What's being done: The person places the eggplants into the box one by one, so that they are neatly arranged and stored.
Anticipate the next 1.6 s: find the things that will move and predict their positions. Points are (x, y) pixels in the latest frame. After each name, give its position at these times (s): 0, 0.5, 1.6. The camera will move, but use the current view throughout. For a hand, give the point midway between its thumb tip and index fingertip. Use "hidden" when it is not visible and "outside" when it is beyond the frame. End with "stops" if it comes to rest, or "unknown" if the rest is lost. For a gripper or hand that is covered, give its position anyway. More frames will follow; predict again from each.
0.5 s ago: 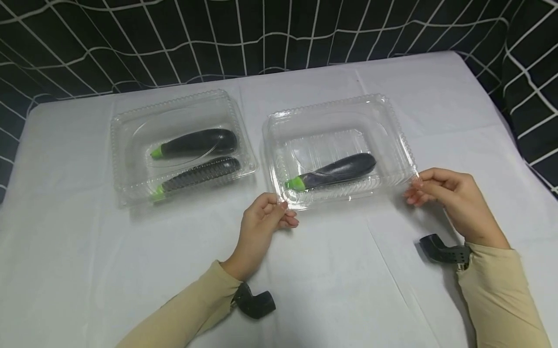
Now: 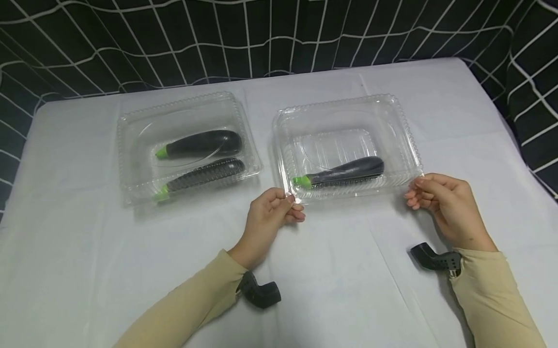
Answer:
left hand: (306, 199) (296, 192) unknown

